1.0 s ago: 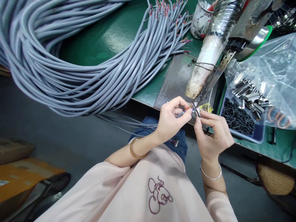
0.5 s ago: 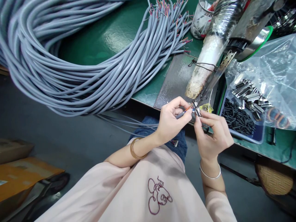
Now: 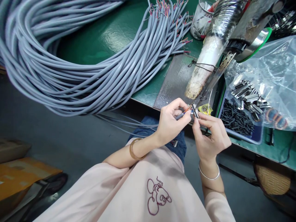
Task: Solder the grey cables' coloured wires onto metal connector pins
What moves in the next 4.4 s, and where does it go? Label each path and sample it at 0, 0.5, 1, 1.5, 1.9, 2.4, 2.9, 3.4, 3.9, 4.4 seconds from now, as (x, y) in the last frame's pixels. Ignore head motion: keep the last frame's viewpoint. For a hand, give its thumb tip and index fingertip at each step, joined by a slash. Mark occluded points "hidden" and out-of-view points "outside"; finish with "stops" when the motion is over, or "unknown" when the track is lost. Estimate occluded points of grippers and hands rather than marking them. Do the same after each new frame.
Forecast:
metal multi-pin connector: (195, 111) (195, 113) (194, 114) (193, 113) (194, 111) (196, 118) (195, 115) (195, 109) (196, 108) (195, 111)
left hand: (191, 111)/(187, 115) (191, 114)/(187, 114) (193, 119)/(188, 118) (192, 117)/(185, 117) (191, 115)/(186, 114) (196, 121)/(190, 119) (192, 118)/(186, 117) (192, 113)/(187, 114) (192, 111)/(188, 113) (193, 115)/(188, 115)

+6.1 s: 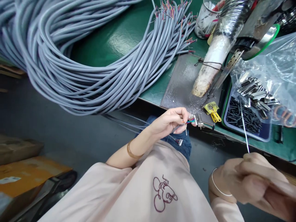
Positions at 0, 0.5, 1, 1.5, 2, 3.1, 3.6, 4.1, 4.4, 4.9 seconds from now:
grey cable with coloured wires: (178, 126) (182, 123) (186, 114) (187, 112) (186, 112) (186, 114) (186, 126) (186, 134) (185, 131) (186, 126)
metal multi-pin connector: (198, 120) (198, 117) (200, 107) (202, 106) (200, 107) (200, 109) (208, 124) (209, 132) (206, 126) (206, 113)
thin silver solder wire: (220, 103) (221, 107) (223, 96) (221, 97) (221, 97) (221, 97) (225, 105) (250, 118) (241, 114) (229, 108)
small black sleeve: hidden hidden hidden hidden hidden hidden hidden hidden (253, 118) (218, 127)
left hand: (186, 123)/(183, 122) (194, 121)/(189, 121) (200, 113)/(194, 115) (200, 110)/(195, 112) (199, 112)/(194, 113) (197, 114)/(196, 117) (201, 127)/(201, 127) (196, 139)/(201, 134) (200, 130)/(196, 134) (199, 124)/(196, 126)

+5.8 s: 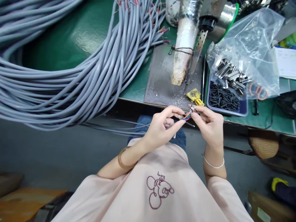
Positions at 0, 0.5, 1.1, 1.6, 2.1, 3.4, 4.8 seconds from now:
grey cable with coloured wires: (175, 122) (176, 123) (174, 122) (172, 118) (170, 112) (170, 103) (170, 100)
metal multi-pin connector: (192, 109) (193, 111) (190, 111) (187, 109) (185, 107) (184, 96) (184, 93)
thin silver solder wire: (204, 83) (204, 83) (201, 84) (201, 89) (198, 87) (195, 87) hidden
small black sleeve: (187, 123) (188, 125) (184, 120) (184, 117) hidden hidden hidden
left hand: (184, 121)/(185, 116) (187, 125)/(189, 125) (185, 120)/(183, 124) (183, 118)/(181, 120) (181, 111)/(176, 113) (181, 102)/(176, 103) (181, 99)/(176, 100)
right hand: (192, 113)/(190, 106) (193, 113)/(189, 106) (189, 111)/(186, 104) (188, 119)/(188, 118) (192, 116)/(193, 115) (188, 108)/(192, 109) (187, 103)/(188, 101)

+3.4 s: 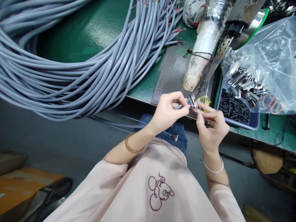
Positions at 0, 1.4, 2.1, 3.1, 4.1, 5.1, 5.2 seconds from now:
grey cable with coloured wires: (178, 107) (178, 105) (179, 105) (179, 108) (175, 115) (177, 106) (177, 106)
metal multi-pin connector: (194, 102) (194, 100) (195, 100) (193, 103) (191, 108) (192, 102) (192, 102)
left hand: (190, 108)/(184, 109) (190, 105)/(185, 106) (190, 106)/(186, 107) (188, 109)/(186, 111) (186, 113)/(187, 116) (187, 107)/(186, 108) (186, 107)/(187, 108)
right hand: (196, 115)/(200, 117) (196, 109)/(198, 108) (197, 109)/(198, 110) (194, 113)/(194, 115) unknown

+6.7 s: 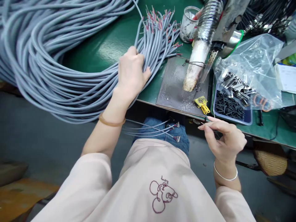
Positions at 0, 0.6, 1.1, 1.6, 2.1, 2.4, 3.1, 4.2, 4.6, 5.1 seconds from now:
thin silver solder wire: (214, 108) (227, 112) (234, 109) (212, 94) (210, 94) (209, 94) (208, 94) (227, 101) (224, 100) (220, 98)
grey cable with coloured wires: (138, 40) (114, 56) (187, 126) (180, 119) (179, 120) (179, 121) (180, 118) (176, 119) (178, 121) (178, 119)
metal multi-pin connector: hidden hidden hidden hidden hidden hidden hidden hidden (245, 97) (257, 101)
left hand: (155, 70)/(146, 68) (132, 60)/(132, 64) (200, 129)/(206, 129) (193, 118)/(191, 120) (192, 117)/(190, 117) (192, 119)/(192, 118) (194, 117)/(189, 118) (191, 122)/(182, 123) (193, 124)/(184, 123) (193, 122)/(183, 120)
right hand: (203, 127)/(205, 128) (217, 133)/(215, 132) (263, 126)/(244, 116) (198, 116)/(198, 114) (196, 115)/(195, 116) (196, 114)/(196, 116) (201, 115)/(199, 118) (225, 123)/(230, 114) (240, 101)/(246, 104) (257, 104)/(261, 105)

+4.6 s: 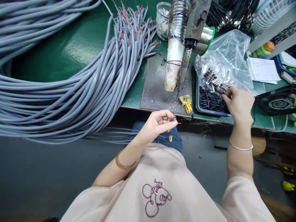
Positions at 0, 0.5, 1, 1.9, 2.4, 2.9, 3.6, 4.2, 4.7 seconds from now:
thin silver solder wire: (206, 95) (202, 94) (197, 93) (192, 94) (190, 93) (190, 92) (193, 92) (190, 92) (190, 92)
grey cable with coloured wires: (164, 122) (164, 120) (168, 121) (167, 125) (162, 116) (162, 115) (166, 114) stops
metal multi-pin connector: (225, 89) (235, 92) (184, 114) (181, 120) (172, 111) (174, 109) (178, 107) (183, 109) (183, 105)
left hand: (179, 123)/(171, 124) (179, 121)/(170, 120) (183, 122)/(177, 123) (181, 126)/(179, 125) (174, 114)/(170, 118) (175, 112)/(172, 114) (179, 111)/(172, 114) (178, 113)/(171, 115) (175, 112)/(170, 114)
right hand: (222, 94)/(228, 96) (235, 95)/(239, 95) (184, 117)/(189, 120) (183, 121)/(186, 124) (194, 112)/(196, 110) (179, 116)/(180, 115) (184, 114)/(184, 112) (188, 114)/(190, 115) (187, 114)/(189, 114)

